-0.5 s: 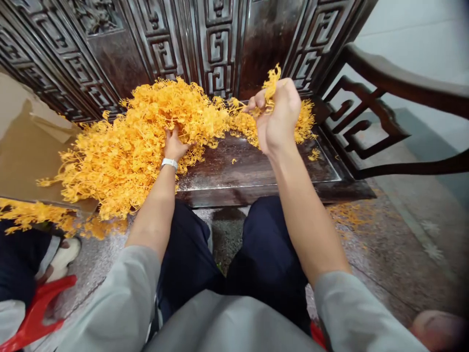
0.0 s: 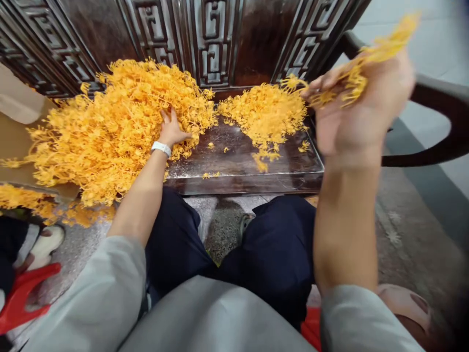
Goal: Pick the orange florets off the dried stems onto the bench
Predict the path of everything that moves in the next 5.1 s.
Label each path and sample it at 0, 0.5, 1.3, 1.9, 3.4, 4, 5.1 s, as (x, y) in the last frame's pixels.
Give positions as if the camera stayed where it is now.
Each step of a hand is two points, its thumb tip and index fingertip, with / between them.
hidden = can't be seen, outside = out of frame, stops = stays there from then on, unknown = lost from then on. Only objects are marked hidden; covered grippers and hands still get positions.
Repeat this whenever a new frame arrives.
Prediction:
orange branching stem with florets: (300, 98) (336, 124) (319, 161) (250, 147) (230, 148) (250, 150) (252, 142)
left hand: (188, 139)/(169, 110) (222, 182)/(210, 179) (238, 121)/(231, 116) (267, 145)/(251, 148) (222, 155)/(211, 159) (252, 157)/(234, 164) (247, 153)/(231, 162)
right hand: (364, 54)/(356, 67) (425, 71)/(408, 85) (350, 126)/(340, 145) (285, 133)/(288, 130) (256, 141)/(256, 144) (292, 123)/(296, 127) (264, 129)/(268, 139)

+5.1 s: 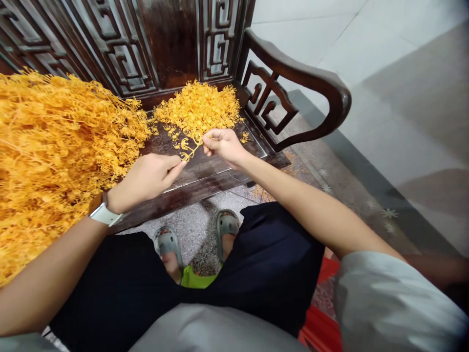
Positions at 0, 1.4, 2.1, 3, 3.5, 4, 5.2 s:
orange branching stem with florets: (188, 153) (180, 155) (184, 160) (172, 158) (179, 151) (183, 165) (176, 168)
left hand: (184, 166)/(172, 178) (174, 169)/(162, 180) (178, 170)/(172, 172) (165, 172)/(156, 179) (178, 160)/(173, 168) (186, 166)/(172, 178) (183, 158)/(181, 165)
right hand: (196, 136)/(204, 144) (216, 172)/(217, 171) (192, 146)/(194, 145) (221, 189)/(219, 185) (202, 140)/(203, 141) (211, 128)/(216, 135) (190, 163)/(192, 164)

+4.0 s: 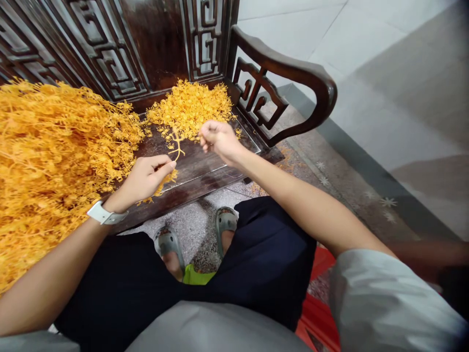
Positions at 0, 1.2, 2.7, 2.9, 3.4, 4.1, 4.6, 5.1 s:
orange branching stem with florets: (173, 164) (167, 168) (146, 164) (155, 163) (168, 168) (173, 178) (151, 160) (172, 167)
left hand: (176, 165)/(164, 178) (173, 157)/(172, 165) (147, 137)/(151, 145) (154, 137)/(156, 140) (169, 136)/(168, 139) (167, 153)/(160, 148) (144, 131)/(146, 130) (164, 133)/(165, 133)
right hand: (199, 127)/(204, 134) (180, 163)/(183, 163) (165, 133)/(162, 136) (164, 140)/(166, 145) (163, 148)/(169, 152) (174, 161)/(180, 166) (180, 95)/(171, 118) (173, 148)/(180, 149)

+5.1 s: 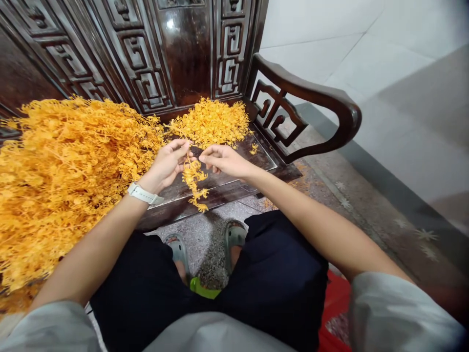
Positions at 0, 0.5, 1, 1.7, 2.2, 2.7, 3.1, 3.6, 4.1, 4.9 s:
orange branching stem with florets: (193, 176) (181, 180) (173, 165) (181, 168) (190, 173) (192, 169) (167, 167) (187, 173) (194, 172) (192, 158)
left hand: (190, 145)/(190, 145) (181, 142)/(180, 142) (161, 135)/(157, 136) (171, 140)/(170, 139) (184, 140)/(176, 140) (178, 149)/(168, 137) (154, 145)/(146, 139) (178, 150)/(173, 147) (185, 151)/(175, 140) (179, 130)/(178, 141)
right hand: (197, 159)/(203, 161) (193, 182)/(200, 184) (190, 238)/(198, 239) (204, 148)/(200, 152) (188, 171)/(195, 162) (191, 184)/(191, 185) (191, 195)/(192, 189) (188, 159)/(193, 156) (193, 152)/(198, 155) (195, 145)/(202, 148)

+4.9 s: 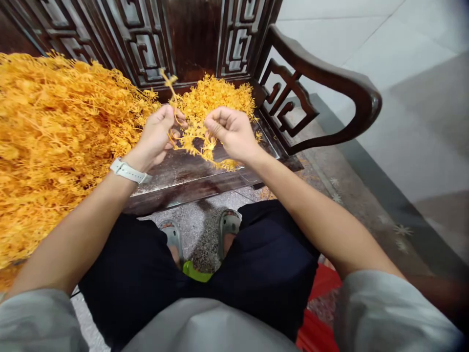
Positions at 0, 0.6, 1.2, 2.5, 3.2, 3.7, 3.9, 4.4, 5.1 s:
orange branching stem with florets: (194, 139) (206, 146) (181, 143) (185, 154) (159, 144) (180, 154) (187, 142) (164, 149) (174, 152)
left hand: (181, 104)/(180, 118) (216, 137)/(202, 148) (182, 125)/(177, 133) (204, 140)/(198, 147) (178, 120)/(167, 127) (198, 146)/(195, 151) (198, 137)/(193, 146) (178, 133)/(174, 141) (186, 123)/(182, 131)
right hand: (200, 121)/(207, 128) (227, 107)/(231, 113) (226, 141)/(226, 137) (206, 121)/(216, 131) (220, 173)/(217, 173) (197, 135)/(200, 144) (210, 116)/(214, 119) (232, 188)/(228, 186) (214, 95)/(212, 110)

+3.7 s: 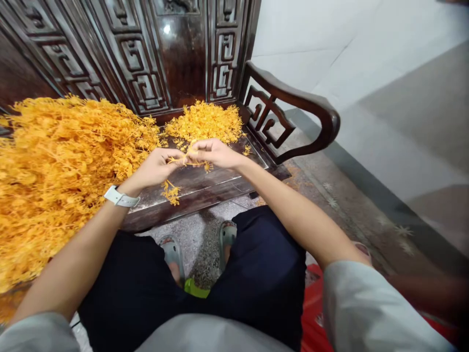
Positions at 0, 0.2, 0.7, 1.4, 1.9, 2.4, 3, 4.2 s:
orange branching stem with florets: (176, 171) (182, 161) (162, 167) (170, 170) (186, 172) (184, 170) (179, 170) (200, 158)
left hand: (191, 163)/(189, 167) (191, 156)/(188, 163) (173, 153)/(170, 160) (179, 146)/(177, 152) (198, 158)/(192, 168) (194, 150)/(191, 158) (192, 150)/(188, 158) (202, 131)/(203, 129)
right hand: (189, 155)/(193, 161) (200, 137)/(204, 140) (223, 198)/(220, 197) (201, 123)/(201, 134) (201, 139)/(204, 145) (220, 116)/(218, 120) (207, 122)/(210, 126) (213, 125)/(212, 121)

